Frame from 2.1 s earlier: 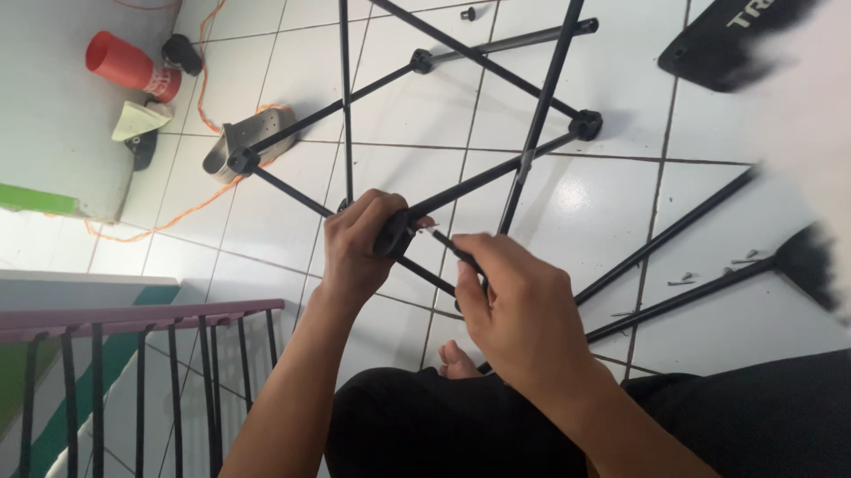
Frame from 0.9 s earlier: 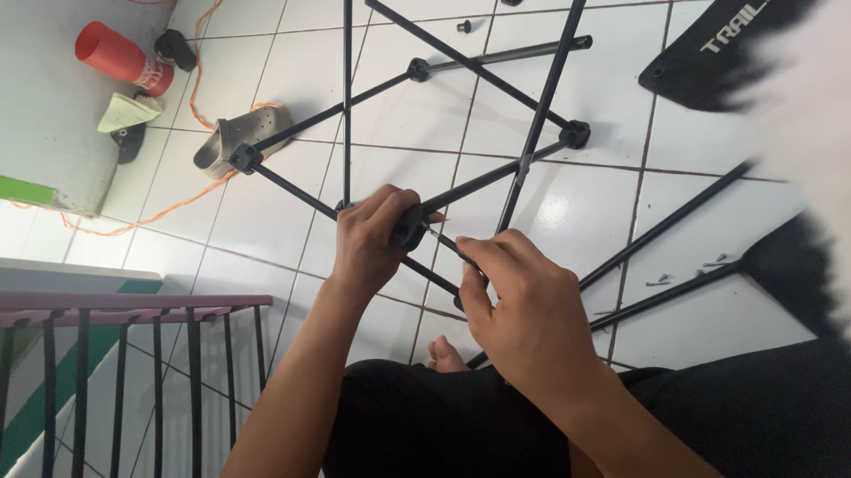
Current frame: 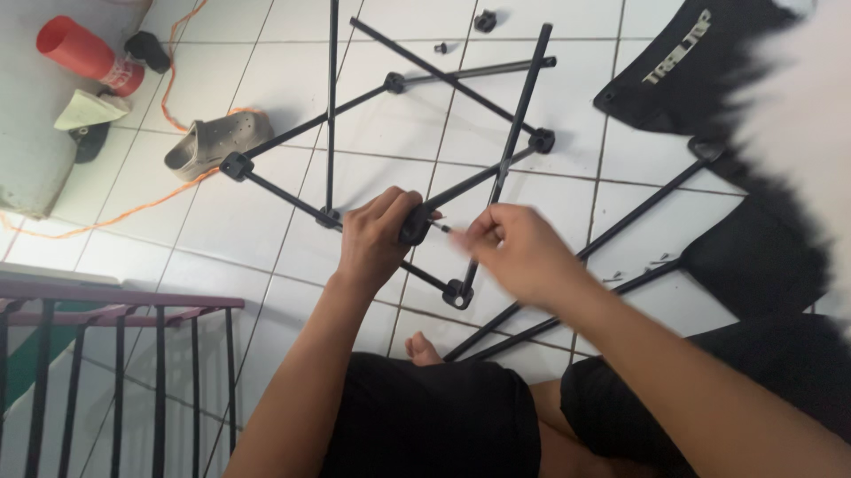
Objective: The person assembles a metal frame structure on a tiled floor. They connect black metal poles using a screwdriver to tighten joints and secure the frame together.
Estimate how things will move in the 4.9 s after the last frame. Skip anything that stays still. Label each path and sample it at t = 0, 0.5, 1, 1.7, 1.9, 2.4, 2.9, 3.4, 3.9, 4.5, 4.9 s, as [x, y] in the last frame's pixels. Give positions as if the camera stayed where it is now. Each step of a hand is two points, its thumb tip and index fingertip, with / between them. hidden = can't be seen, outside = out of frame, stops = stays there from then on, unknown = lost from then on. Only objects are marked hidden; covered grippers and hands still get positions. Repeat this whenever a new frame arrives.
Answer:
black folding metal pole frame: [396, 166] [383, 162] [386, 170] [378, 166] [367, 169] [346, 155] [344, 162] [316, 146] [324, 181] [313, 195] [288, 178]
small black screwdriver: [455, 232] [454, 231] [460, 244] [475, 234] [581, 119] [488, 166] [669, 148] [606, 112] [560, 128] [493, 152] [499, 152]
black plastic corner connector: [485, 21] [485, 21] [485, 21] [485, 21] [485, 21] [485, 21] [485, 21] [485, 21] [381, 10] outside outside
left hand: [436, 212]/[420, 207] [430, 212]/[419, 207] [426, 230]/[413, 223] [403, 276]/[391, 251] [347, 301]/[343, 275] [488, 225]/[447, 173] [479, 232]/[453, 222] [438, 225]/[414, 210] [444, 253]/[427, 244] [453, 245]/[431, 236] [444, 227]/[421, 211]
right hand: [453, 238]/[476, 246] [454, 237]/[475, 240] [467, 237]/[466, 272] [468, 216]/[457, 236] [561, 119]/[551, 131] [478, 164]/[474, 174] [655, 152]/[669, 149] [605, 115]/[614, 114] [490, 70]/[481, 50] [485, 131]/[469, 128] [501, 143]/[487, 156]

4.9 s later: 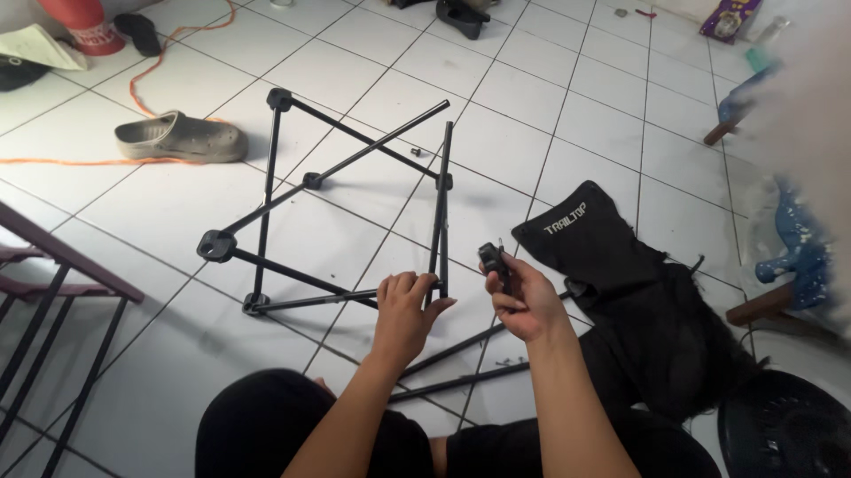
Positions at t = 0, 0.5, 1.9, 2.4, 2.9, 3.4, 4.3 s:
black folding metal pole frame: [339, 212] [349, 243] [351, 236] [325, 235] [321, 254] [317, 247] [317, 255]
small black screwdriver: [505, 266] [510, 291] [490, 250] [526, 224] [511, 370] [515, 294] [477, 257]
black plastic corner connector: [491, 256] [499, 291] [465, 272] [450, 221] [447, 238] [450, 231] [448, 230]
left hand: [452, 304]/[435, 284] [474, 337]/[456, 316] [480, 304]/[466, 251] [446, 235]/[452, 208] [437, 251]/[440, 228] [439, 245]/[442, 223] [445, 248]/[446, 225]
right hand: [509, 261]/[496, 265] [517, 277]/[501, 285] [476, 255]/[475, 256] [513, 230]/[512, 236] [525, 378]/[516, 372] [497, 294]/[499, 291] [460, 256]/[465, 253]

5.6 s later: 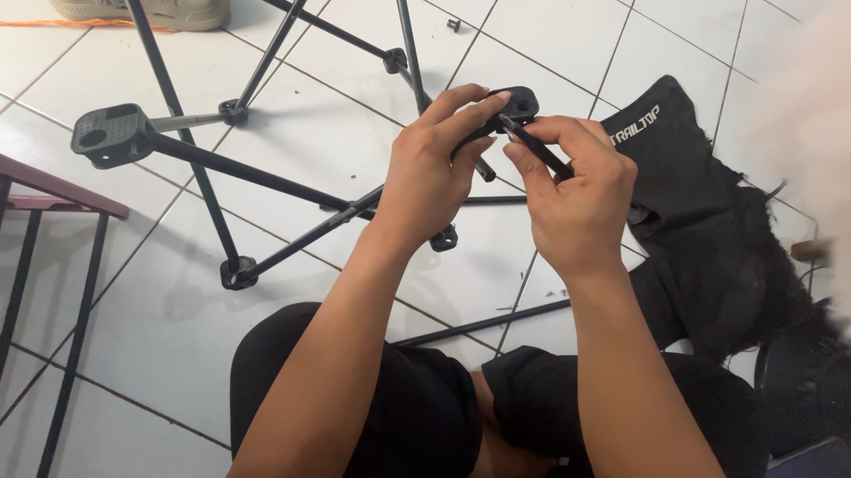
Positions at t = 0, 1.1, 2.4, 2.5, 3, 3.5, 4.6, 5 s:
black folding metal pole frame: [293, 133] hidden [320, 99] [326, 99] [305, 93] [294, 99] [290, 89] [298, 98]
small black screwdriver: [536, 147] [535, 182] [508, 173] [502, 171] [507, 187] [515, 201] [506, 195] [504, 219]
black plastic corner connector: [515, 105] hidden [499, 125] [499, 125] [506, 141] [502, 150] [500, 150] [500, 167]
small silver screw: [509, 134] [499, 131] [500, 149] [496, 149] [497, 164] [498, 177] [497, 177] [491, 191]
right hand: [508, 144]/[526, 135] [526, 192]/[539, 169] [508, 191]/[516, 195] [504, 180]/[508, 196] [511, 185]/[508, 204] [515, 194]/[518, 204] [511, 202]/[504, 220] [504, 214]/[507, 225]

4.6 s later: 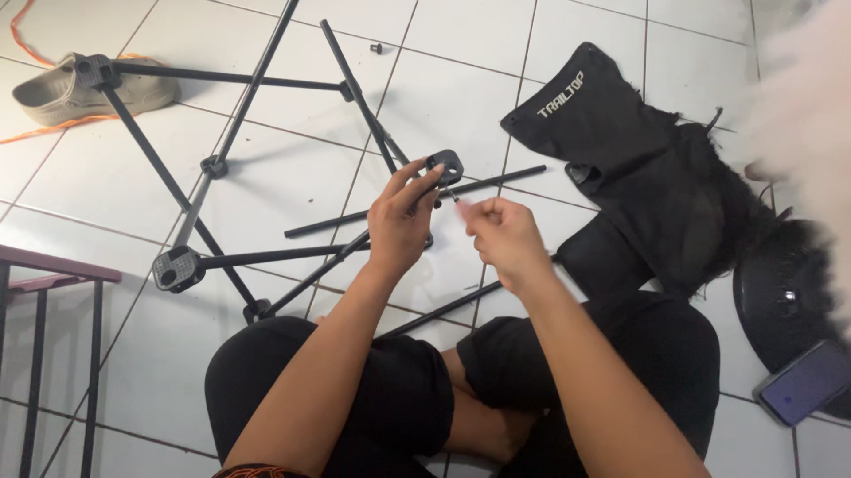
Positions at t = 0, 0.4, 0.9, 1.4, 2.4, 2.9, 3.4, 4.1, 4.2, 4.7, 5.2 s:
black folding metal pole frame: [259, 166] [267, 171] [270, 157] [305, 153] [413, 107] [424, 110] [446, 109] [446, 123] [443, 122] [450, 121] [453, 118]
small black screwdriver: [460, 203] [467, 223] [450, 207] [421, 228] [456, 202] [461, 204] [461, 196] [462, 205] [463, 203] [470, 203] [474, 198]
black plastic corner connector: [444, 167] [448, 181] [442, 171] [432, 198] [410, 216] [426, 233] [405, 234] [369, 256] [374, 257] [394, 253] [409, 244]
left hand: [434, 198]/[442, 173] [435, 202]/[443, 176] [430, 198]/[437, 171] [422, 226]/[422, 194] [402, 204]/[418, 196] [414, 217]/[436, 212] [398, 216]/[413, 209] [377, 247]/[382, 216] [378, 250]/[387, 216] [390, 251]/[407, 207] [420, 241]/[422, 204]
right hand: [464, 208]/[465, 224] [465, 219]/[471, 227] [455, 217]/[455, 234] [430, 207]/[430, 217] [449, 193]/[431, 200] [450, 195]/[432, 207] [446, 198]/[429, 195] [444, 205]/[432, 203] [446, 203]/[434, 203] [456, 198]/[444, 199] [464, 189]/[447, 196]

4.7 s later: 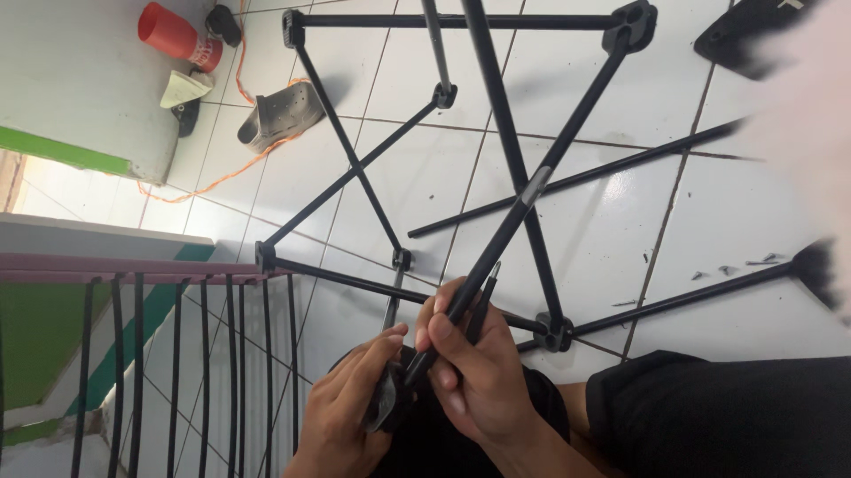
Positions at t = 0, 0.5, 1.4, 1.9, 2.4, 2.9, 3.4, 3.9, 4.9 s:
black folding metal pole frame: [432, 179] [429, 178] [371, 173] [392, 162] [408, 165] [392, 172] [397, 172] [401, 158] [393, 189]
small black screwdriver: [481, 305] [488, 293] [455, 283] [456, 267] [458, 268] [443, 267] [435, 272] [424, 264] [499, 276]
black plastic corner connector: [390, 397] [402, 387] [411, 337] [406, 322] [410, 315] [395, 311] [397, 314] [394, 312] [331, 268]
left hand: [398, 383]/[397, 329] [431, 365]/[410, 324] [403, 311]/[410, 290] [422, 304]/[412, 274] [424, 289]/[410, 261] [417, 334]/[398, 274] [418, 322]/[391, 293] [416, 302]/[389, 294] [363, 255]/[329, 248]
right hand: [446, 313]/[439, 309] [462, 289]/[443, 302] [421, 321]/[430, 291] [417, 314]/[440, 292] [417, 302]/[442, 285] [408, 300]/[431, 291] [403, 298]/[430, 291] [392, 292]/[417, 289] [632, 317]/[627, 314]

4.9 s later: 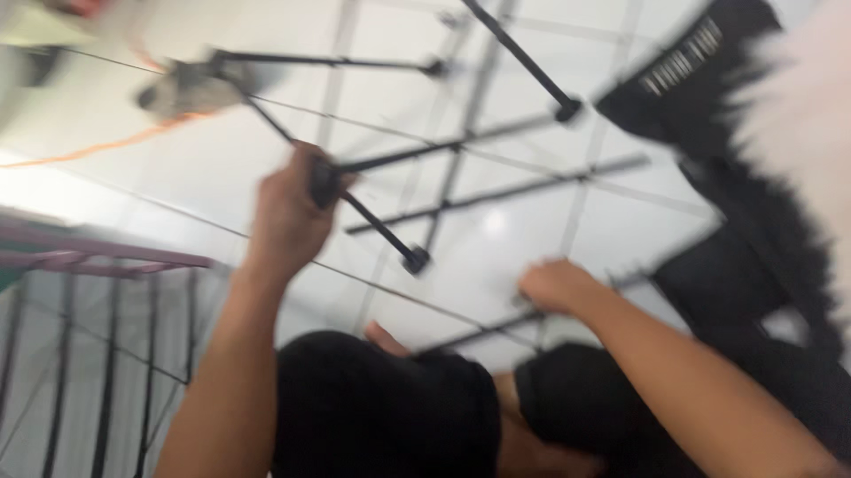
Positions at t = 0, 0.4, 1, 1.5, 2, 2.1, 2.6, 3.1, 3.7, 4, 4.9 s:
black folding metal pole frame: [399, 126] [432, 119] [427, 141] [421, 141] [407, 144] [405, 144] [404, 158] [405, 161] [403, 162] [399, 148] [400, 152]
small black screwdriver: [469, 220] [503, 227] [399, 117] [391, 140] [388, 143] [408, 121] [405, 163] [385, 207] [366, 210] [370, 216] [447, 235]
black plastic corner connector: [323, 182] [326, 178] [315, 178] [320, 196] [322, 204] [318, 197] [323, 190] [329, 193] [338, 197] [371, 207] [385, 214]
small silver screw: hidden hidden [367, 120] [357, 154] [344, 161] [341, 162] [322, 172] [309, 201] [292, 211] [315, 215] [370, 224]
left hand: [356, 177]/[326, 163] [367, 183]/[329, 173] [361, 185]/[327, 154] [364, 197]/[328, 166] [357, 201]/[332, 178] [356, 198]/[330, 174] [363, 196]/[329, 174] [364, 198]/[331, 177] [364, 199]/[337, 177] [380, 209]/[361, 186] [395, 214]/[375, 194]
right hand: [539, 302]/[536, 300] [469, 246]/[464, 229] [378, 127]/[390, 141] [370, 150]/[376, 173] [370, 157]/[378, 174] [372, 127]/[377, 138] [372, 169]/[379, 158] [350, 205]/[364, 197] [341, 210]/[338, 198] [363, 210]/[364, 207] [458, 261]/[461, 233]

